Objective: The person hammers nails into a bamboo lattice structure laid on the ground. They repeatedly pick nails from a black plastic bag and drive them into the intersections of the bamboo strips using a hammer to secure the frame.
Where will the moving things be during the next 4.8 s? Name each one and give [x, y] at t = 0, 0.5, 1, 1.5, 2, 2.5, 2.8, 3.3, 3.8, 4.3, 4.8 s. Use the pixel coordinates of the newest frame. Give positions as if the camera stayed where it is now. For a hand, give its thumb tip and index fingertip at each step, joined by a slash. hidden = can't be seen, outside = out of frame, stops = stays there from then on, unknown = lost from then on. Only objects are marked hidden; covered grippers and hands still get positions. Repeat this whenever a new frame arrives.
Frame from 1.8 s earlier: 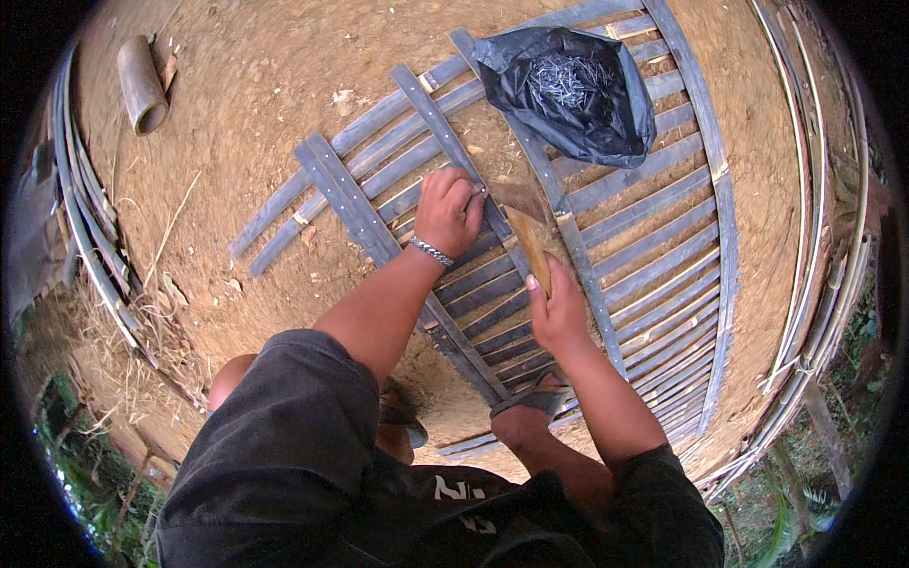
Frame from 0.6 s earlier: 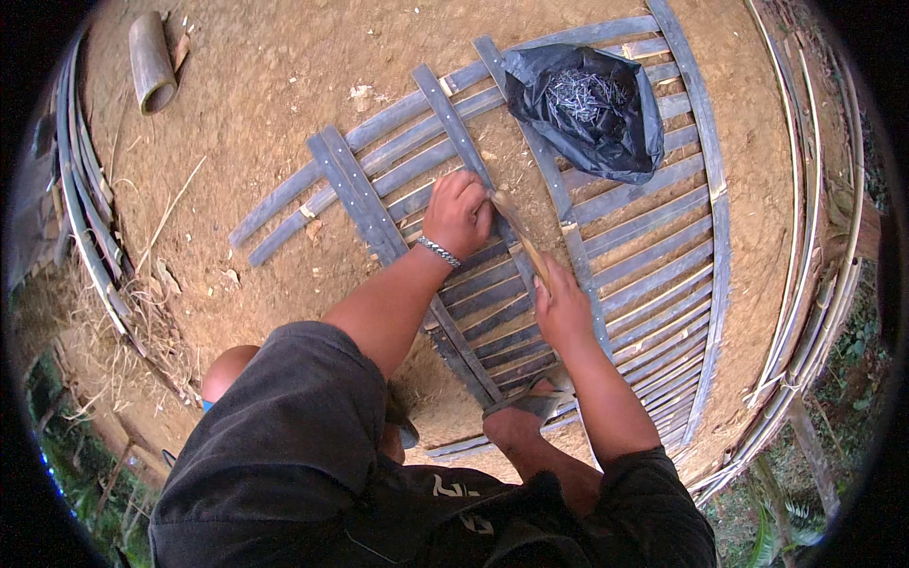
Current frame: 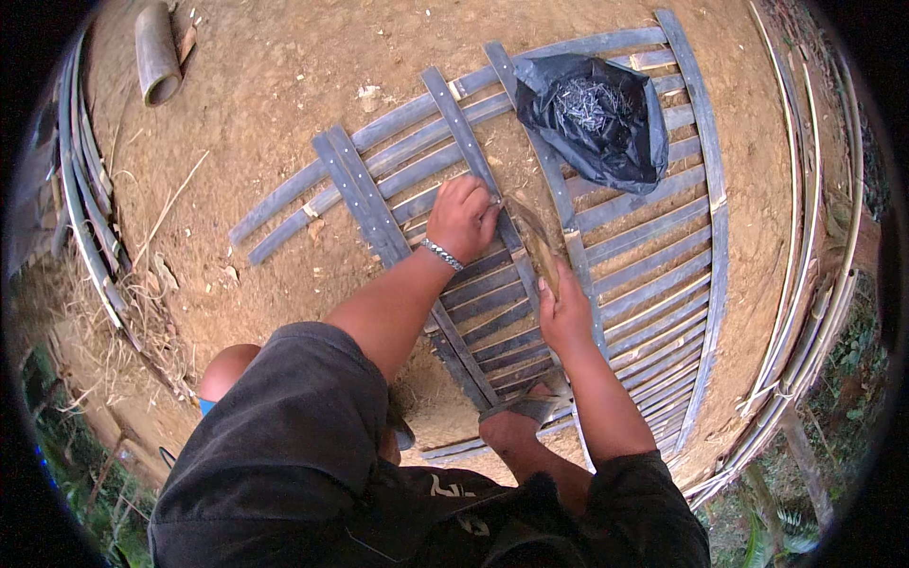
hatchet with wooden handle: [535, 241] [530, 241] [564, 219] [564, 212] [554, 209] [544, 206] [544, 206] [551, 208] [558, 211] [594, 226] [578, 243]
left hand: [493, 207]/[487, 201] [492, 208]/[488, 201] [496, 209]/[487, 191] [474, 207]/[473, 172] [474, 223]/[462, 166] [455, 221]/[449, 197] [456, 220]/[450, 199] [460, 221]/[451, 201] [471, 238]/[471, 215] [570, 257]/[574, 215] [574, 257]/[584, 215]
right hand: [545, 286]/[553, 258] [547, 289]/[554, 257] [532, 264]/[541, 248] [531, 240]/[539, 237] [521, 246]/[531, 235] [513, 249]/[524, 235] [513, 250]/[525, 234] [519, 247]/[530, 234] [524, 246]/[534, 236] [553, 254]/[558, 240] [588, 294]/[594, 258]

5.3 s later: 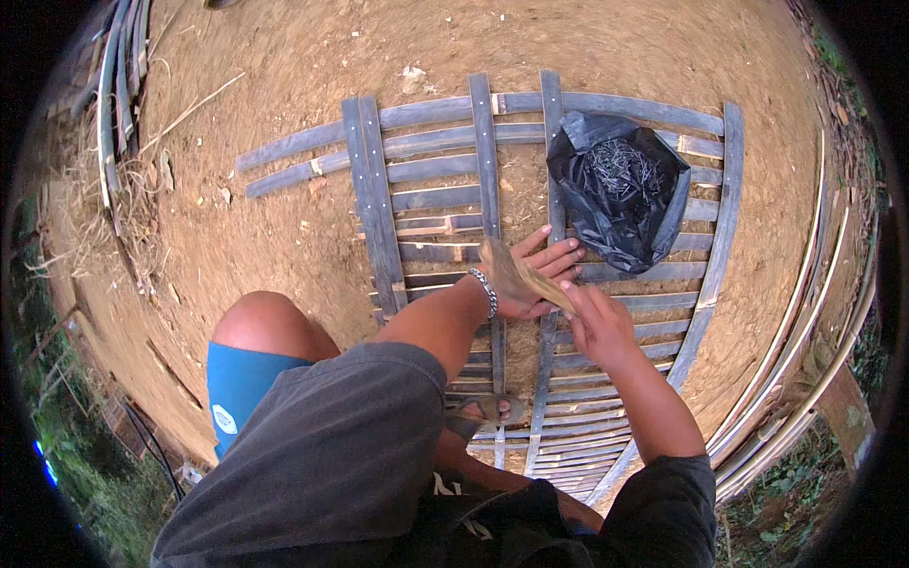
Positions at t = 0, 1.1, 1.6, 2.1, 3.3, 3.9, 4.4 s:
hatchet with wooden handle: [533, 280] [533, 258] [534, 302] [515, 298] [631, 255] [628, 423] [608, 421]
left hand: [548, 306]/[577, 270] [550, 303]/[579, 268] [545, 297]/[578, 267] [545, 297]/[578, 274] [549, 303]/[572, 270] [579, 275]/[596, 263] [607, 149]/[606, 144]
right hand: [572, 316]/[562, 281] [579, 307]/[564, 269] [580, 302]/[566, 270] [576, 308]/[570, 284] [612, 314]/[625, 294] [588, 441]/[597, 436] [571, 444]/[577, 440]

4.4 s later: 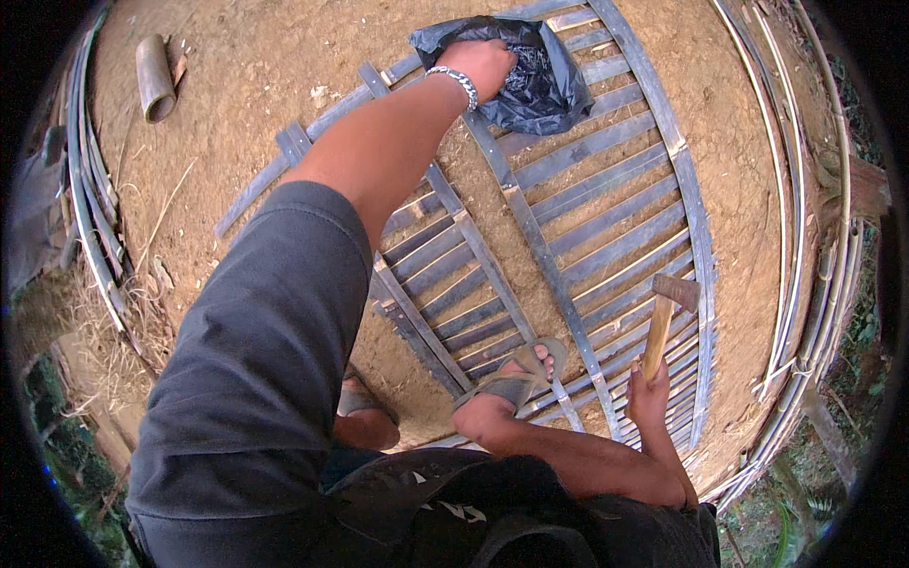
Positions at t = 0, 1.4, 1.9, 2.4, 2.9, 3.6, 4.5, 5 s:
hatchet with wooden handle: [660, 324] [644, 328] [562, 281] [449, 205] [457, 230] [471, 230] [472, 244] [461, 209]
small metal nail: hidden hidden [337, 224] [363, 232] [357, 211] hidden hidden hidden
small metal nail: hidden hidden hidden hidden hidden hidden [434, 89] [410, 226]
left hand: [497, 68]/[496, 66] [489, 84]/[500, 67] [329, 221]/[329, 215] [360, 233]/[360, 227] [354, 212]/[354, 210] [504, 65]/[499, 60] [434, 104]/[425, 93] [410, 232]/[404, 227]
right hand: [636, 366]/[641, 360] [621, 376]/[626, 367] [577, 341]/[583, 325] [471, 269]/[477, 248] [465, 296]/[473, 283] [471, 291]/[482, 279] [467, 307]/[476, 295] [456, 274]/[465, 259]

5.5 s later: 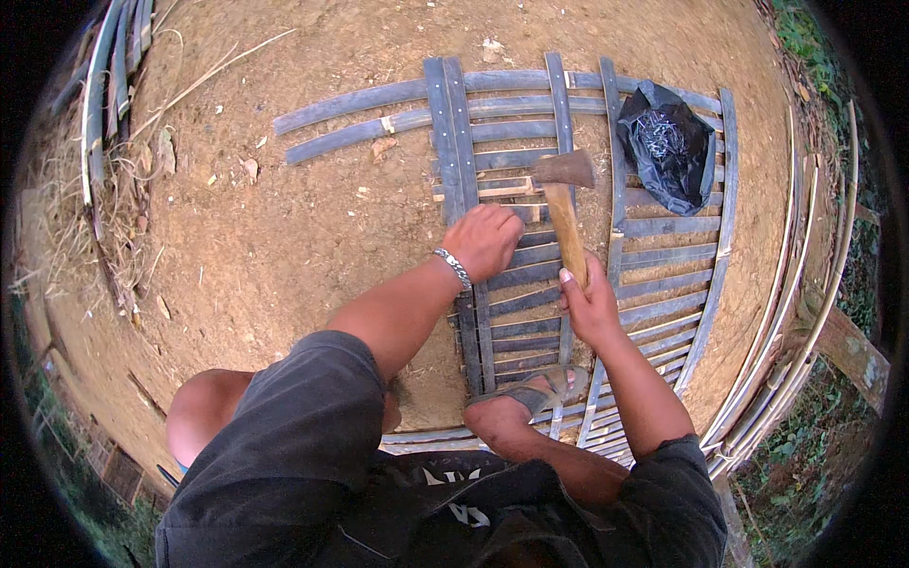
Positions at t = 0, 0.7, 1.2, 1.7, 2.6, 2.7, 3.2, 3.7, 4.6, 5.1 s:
hatchet with wooden handle: [564, 216] [587, 198] [581, 205] [589, 208] [579, 208] [576, 212] [575, 196] [546, 203] [526, 217] [529, 210]
left hand: [514, 235]/[511, 229] [445, 214]/[438, 208] [445, 214]/[439, 210] [465, 195]/[457, 193] [469, 192]/[460, 188] [471, 193]/[464, 189] [469, 198]/[462, 194] [470, 198]/[464, 194] stops
right hand: [563, 274]/[571, 253] [566, 252]/[572, 241] [562, 258]/[568, 246] [565, 260]/[572, 250] [556, 258]/[562, 248] [555, 261]/[561, 251] [559, 255]/[564, 240] [551, 266]/[555, 241] [550, 262]/[550, 235] [554, 258]/[555, 228]

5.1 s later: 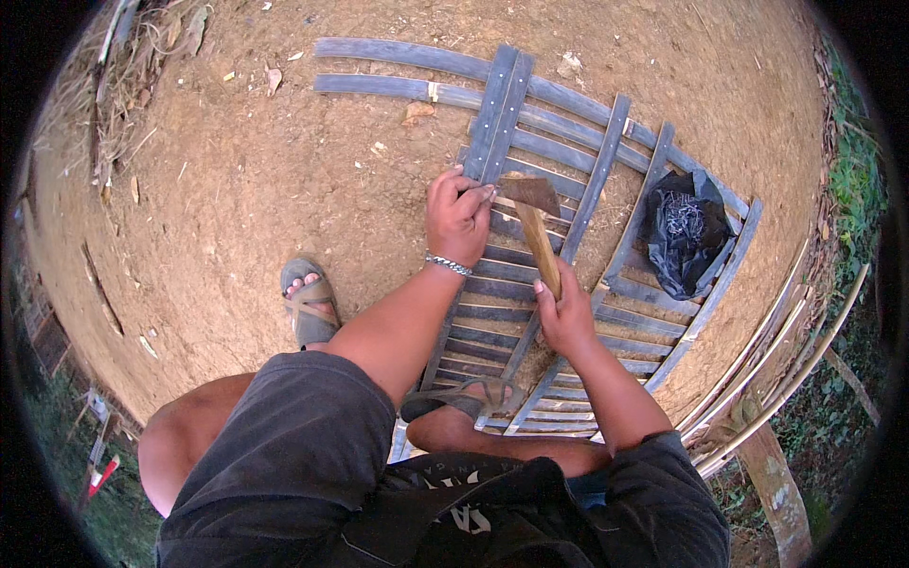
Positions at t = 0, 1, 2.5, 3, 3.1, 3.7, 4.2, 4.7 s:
hatchet with wooden handle: [534, 230] [531, 232] [565, 215] [563, 227] [560, 228] [556, 234] [555, 238] [587, 241]
left hand: [487, 196]/[487, 192] [482, 201]/[484, 195] [486, 195]/[484, 192] [477, 204]/[438, 176] stops
right hand: [538, 285]/[551, 257] [547, 288]/[549, 251] [558, 269]/[570, 238] [556, 281]/[569, 250] [556, 281]/[568, 250] [564, 285]/[572, 254] [559, 279]/[561, 246] [560, 276]/[565, 243]

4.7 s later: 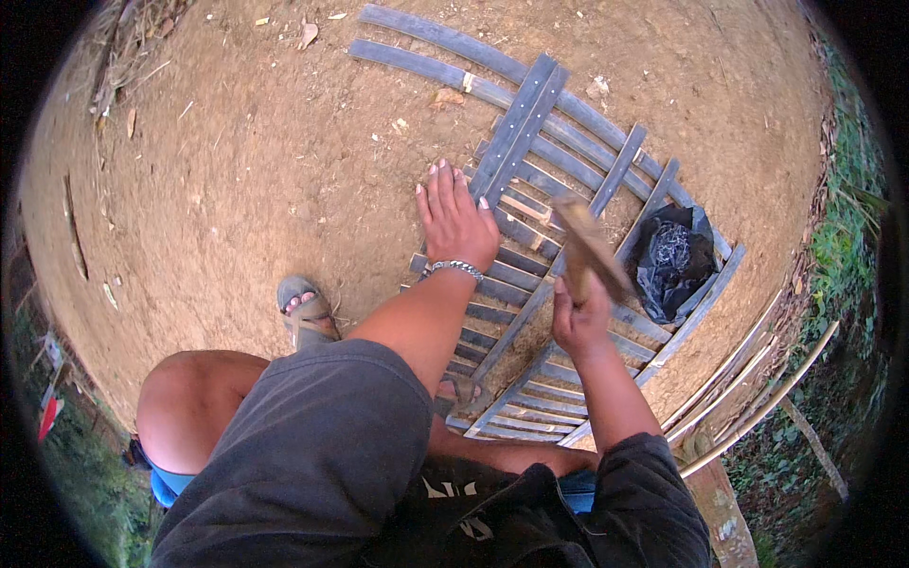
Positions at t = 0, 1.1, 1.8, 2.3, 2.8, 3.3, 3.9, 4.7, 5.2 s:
hatchet with wooden handle: [582, 256] [563, 266] [536, 236] [626, 263] [583, 271] [576, 267] [588, 273] [589, 270] [534, 253]
small metal nail: hidden hidden hidden hidden hidden hidden [696, 238] [476, 179] [481, 183]
left hand: [478, 202]/[451, 171] [481, 203]/[455, 170] [482, 204]/[458, 171] [479, 202]/[455, 167] [615, 241]/[630, 219] [664, 220]/[664, 215] [684, 241]/[694, 234] [474, 183]/[468, 180] [481, 190]/[475, 182]
right hand: [551, 284]/[561, 253] [554, 283]/[558, 265] [546, 280]/[551, 256] [582, 294]/[595, 284] [536, 284]/[538, 282] [533, 277]/[532, 278] [540, 279]/[542, 279] [540, 284]/[545, 287] [505, 298]/[517, 295]

